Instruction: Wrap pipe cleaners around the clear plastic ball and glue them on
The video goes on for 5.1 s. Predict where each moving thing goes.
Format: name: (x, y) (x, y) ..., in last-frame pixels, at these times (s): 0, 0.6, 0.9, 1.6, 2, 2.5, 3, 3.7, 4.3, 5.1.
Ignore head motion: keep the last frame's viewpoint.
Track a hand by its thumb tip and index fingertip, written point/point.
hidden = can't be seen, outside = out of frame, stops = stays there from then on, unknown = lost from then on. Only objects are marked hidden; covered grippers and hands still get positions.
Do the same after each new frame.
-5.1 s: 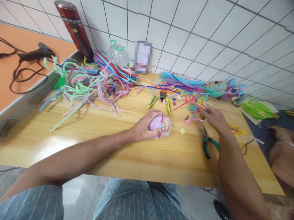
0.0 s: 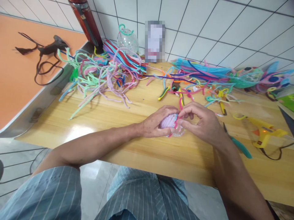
hot pink pipe cleaner: (180, 114) (179, 116) (179, 116) (180, 116) (181, 116) (181, 116) (182, 114) (180, 114) (187, 115) (185, 114)
left hand: (174, 134)/(181, 115) (175, 134)/(181, 114) (174, 135)/(181, 112) (174, 136)/(184, 111) (174, 137)/(185, 114) (175, 137)/(184, 115) (176, 135)/(183, 114) (176, 136)/(185, 109) (174, 136)/(183, 105) (176, 137)/(185, 110)
right hand: (178, 120)/(180, 119) (180, 115)/(180, 114) (180, 116)/(181, 116) (180, 114)/(178, 110) (179, 115)/(183, 114) (180, 116)/(182, 114) (184, 108)/(183, 112) (183, 111)/(178, 106) (186, 118)/(182, 116) (178, 118)/(180, 118)

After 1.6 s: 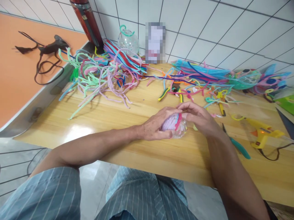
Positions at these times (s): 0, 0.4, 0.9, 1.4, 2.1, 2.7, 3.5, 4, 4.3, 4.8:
hot pink pipe cleaner: (180, 116) (181, 117) (181, 117) (182, 114) (180, 115) (187, 116) (185, 115) (184, 114) (180, 115) (180, 117)
right hand: (180, 115)/(178, 110) (180, 116)/(183, 114) (180, 117)/(182, 114) (184, 109)/(183, 113) (183, 112)/(178, 107) (187, 119)/(182, 117) (178, 119)/(180, 118) (177, 118)/(179, 110) (177, 116)/(176, 109) (177, 115)/(178, 109)

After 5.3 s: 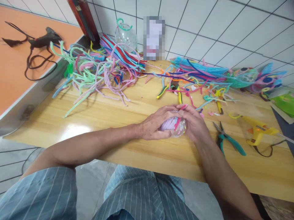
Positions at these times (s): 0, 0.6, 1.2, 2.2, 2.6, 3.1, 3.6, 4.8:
left hand: (173, 135)/(185, 117) (172, 135)/(185, 119) (171, 134)/(184, 119) (172, 137)/(184, 119) (172, 136)/(184, 121) (177, 133)/(178, 113) (175, 131)/(182, 111) (172, 133)/(182, 115)
right hand: (177, 111)/(178, 108) (177, 111)/(179, 108) (177, 112)/(178, 108) (177, 111)/(178, 108) (177, 112)/(178, 108) (176, 113)/(178, 110) (181, 112)/(182, 110) (176, 116)/(179, 118)

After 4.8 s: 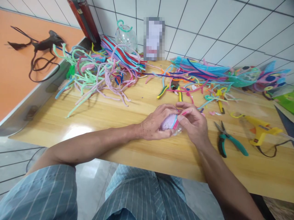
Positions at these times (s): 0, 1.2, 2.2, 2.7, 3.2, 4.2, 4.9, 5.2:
hot pink pipe cleaner: (178, 119) (178, 119) (176, 122) (174, 117) (173, 115) (173, 121) stops
left hand: (173, 132)/(182, 115) (173, 133)/(181, 115) (173, 132)/(182, 117) (173, 127)/(179, 114) (172, 123)/(178, 111) (173, 131)/(179, 117) (172, 129)/(179, 116) (172, 134)/(179, 115)
right hand: (176, 116)/(179, 117) (177, 113)/(179, 114) (183, 114)/(176, 112) (186, 112)/(182, 104) (165, 131)/(177, 104) (165, 131)/(173, 110) (166, 130)/(176, 109) (166, 130)/(175, 109)

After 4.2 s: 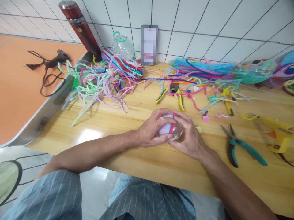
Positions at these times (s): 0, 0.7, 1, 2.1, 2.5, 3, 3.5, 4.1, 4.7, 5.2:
hot pink pipe cleaner: (172, 127) (172, 126) (171, 128) (171, 131) (172, 132) (175, 133) (174, 130) (169, 130) (171, 128) (176, 126)
left hand: (172, 138)/(177, 123) (171, 136)/(177, 122) (171, 141)/(177, 121) (171, 143)/(179, 123) (172, 144)/(180, 125) (173, 143)/(179, 125) (172, 141)/(180, 123) (170, 142)/(177, 124) (170, 140)/(178, 123) (174, 140)/(183, 121)
right hand: (165, 138)/(171, 115) (166, 136)/(174, 114) (166, 136)/(173, 114) (167, 137)/(173, 116) (167, 138)/(173, 117) (168, 140)/(173, 117) (168, 138)/(174, 116) (165, 137)/(171, 117) (165, 136)/(173, 116) (167, 134)/(178, 114)

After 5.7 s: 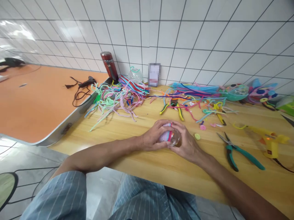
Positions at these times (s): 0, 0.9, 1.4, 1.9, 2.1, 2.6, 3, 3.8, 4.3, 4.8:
yellow hot glue gun: (271, 139) (271, 138) (261, 118) (231, 120) (221, 120) (225, 118) (209, 132) (204, 136) (207, 137) (207, 137)
left hand: (169, 146)/(175, 130) (168, 148)/(175, 135) (171, 150)/(176, 135) (171, 148)/(175, 134) (170, 148)/(175, 134) (170, 147)/(176, 133) (169, 149)/(177, 136) (170, 150)/(176, 138) (171, 151)/(178, 140) (171, 151)/(178, 140)
right hand: (166, 143)/(171, 125) (260, 140)/(281, 150) (244, 125)/(245, 127) unknown

